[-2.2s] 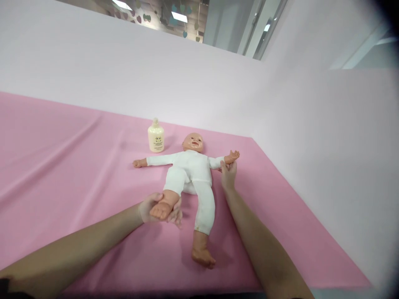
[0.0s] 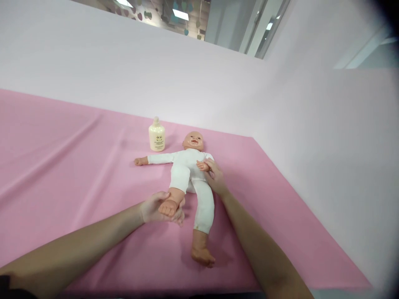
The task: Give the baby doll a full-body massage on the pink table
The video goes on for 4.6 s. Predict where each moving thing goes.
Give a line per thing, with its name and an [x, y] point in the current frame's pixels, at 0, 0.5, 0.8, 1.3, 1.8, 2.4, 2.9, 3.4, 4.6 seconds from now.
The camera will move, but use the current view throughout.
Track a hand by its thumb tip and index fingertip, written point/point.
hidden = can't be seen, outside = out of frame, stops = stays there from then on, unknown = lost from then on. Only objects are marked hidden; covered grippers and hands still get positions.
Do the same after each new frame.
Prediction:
left hand: [169, 194]/[178, 208] [173, 233]/[184, 231] [169, 206]/[179, 220] [171, 180]/[180, 193] [170, 233]/[186, 239] [167, 192]/[179, 213] [172, 179]/[182, 193] [171, 234]/[183, 237] [167, 197]/[178, 212]
right hand: [205, 171]/[204, 161] [230, 163]/[235, 159] [229, 162]/[236, 157] [203, 173]/[199, 164] [229, 162]/[235, 155] [230, 161]/[237, 154] [206, 172]/[205, 162] [232, 163]/[239, 158] [214, 166]/[219, 155]

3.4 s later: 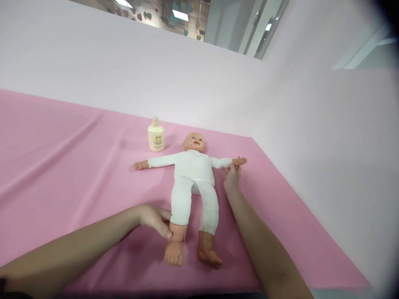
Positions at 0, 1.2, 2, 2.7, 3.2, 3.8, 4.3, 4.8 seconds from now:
left hand: [170, 235]/[182, 237] [166, 197]/[177, 212] [162, 181]/[168, 196] [167, 229]/[177, 233] [159, 192]/[168, 209] [172, 194]/[182, 209] [174, 203]/[187, 212] [178, 199]/[185, 205]
right hand: [232, 163]/[238, 158] [214, 166]/[218, 155] [218, 163]/[227, 153] [226, 161]/[233, 156] [226, 161]/[234, 155] [206, 169]/[206, 160] [233, 162]/[238, 158] [239, 160]/[235, 159]

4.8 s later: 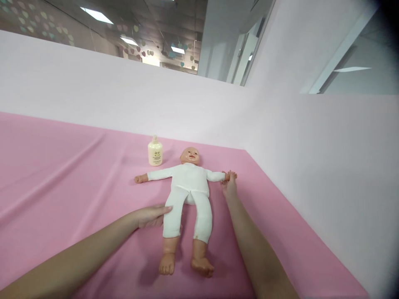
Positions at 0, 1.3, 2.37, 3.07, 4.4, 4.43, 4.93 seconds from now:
left hand: [174, 208]/[182, 214] [230, 174]/[226, 177] [226, 183]/[224, 177] [225, 166]/[224, 175] [226, 167]/[226, 176] [227, 168]/[227, 176] [228, 172]/[229, 174]
right hand: [232, 171]/[229, 170] [228, 170]/[220, 171] [230, 171]/[226, 167] [219, 173]/[220, 167] [226, 171]/[219, 170] stops

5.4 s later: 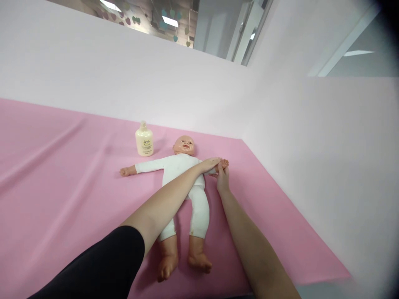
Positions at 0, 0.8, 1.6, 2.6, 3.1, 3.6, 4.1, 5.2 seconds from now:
right hand: [221, 163]/[219, 160] [225, 163]/[226, 161] [231, 164]/[227, 164] [230, 163]/[227, 163] [224, 165]/[234, 162] [221, 168]/[229, 162] [211, 170]/[221, 159] [146, 168]/[144, 157]

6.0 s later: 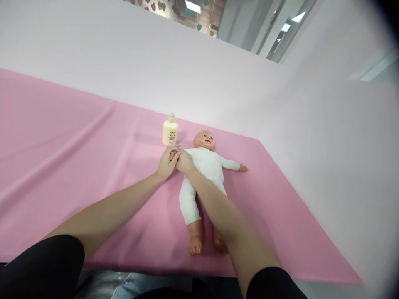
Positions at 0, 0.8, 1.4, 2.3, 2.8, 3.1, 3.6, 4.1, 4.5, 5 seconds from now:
left hand: [179, 153]/[179, 151] [178, 153]/[183, 149] [158, 149]/[164, 149] [186, 179]/[190, 185] unknown
right hand: [172, 156]/[169, 152] [172, 158]/[170, 152] [169, 163]/[168, 152] [205, 196]/[195, 186] [202, 204]/[192, 196] [188, 239]/[181, 210] [186, 245]/[188, 234] [191, 266]/[184, 238] [182, 250]/[184, 235] [183, 254]/[180, 237]

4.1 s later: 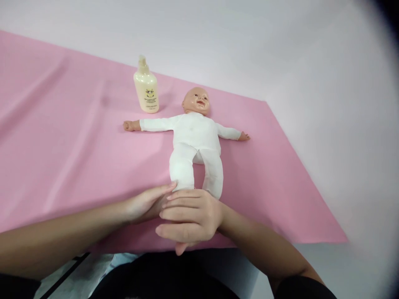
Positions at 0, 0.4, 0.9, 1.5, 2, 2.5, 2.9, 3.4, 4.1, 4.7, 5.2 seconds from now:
left hand: [182, 183]/[199, 196] [181, 180]/[199, 192] [181, 183]/[198, 191] [180, 184]/[191, 197] [182, 184]/[190, 201] [182, 186]/[190, 200] [182, 185]/[188, 203] [182, 184]/[188, 202] [182, 185]/[189, 200] stops
right hand: [168, 262]/[159, 231] [162, 238]/[166, 220] [161, 244]/[159, 225] [161, 248]/[158, 224] [161, 257]/[151, 232] [164, 257]/[158, 232] [164, 260]/[165, 230] [161, 247]/[164, 230] [165, 259]/[164, 230] [164, 262]/[164, 230] [164, 267]/[166, 231]

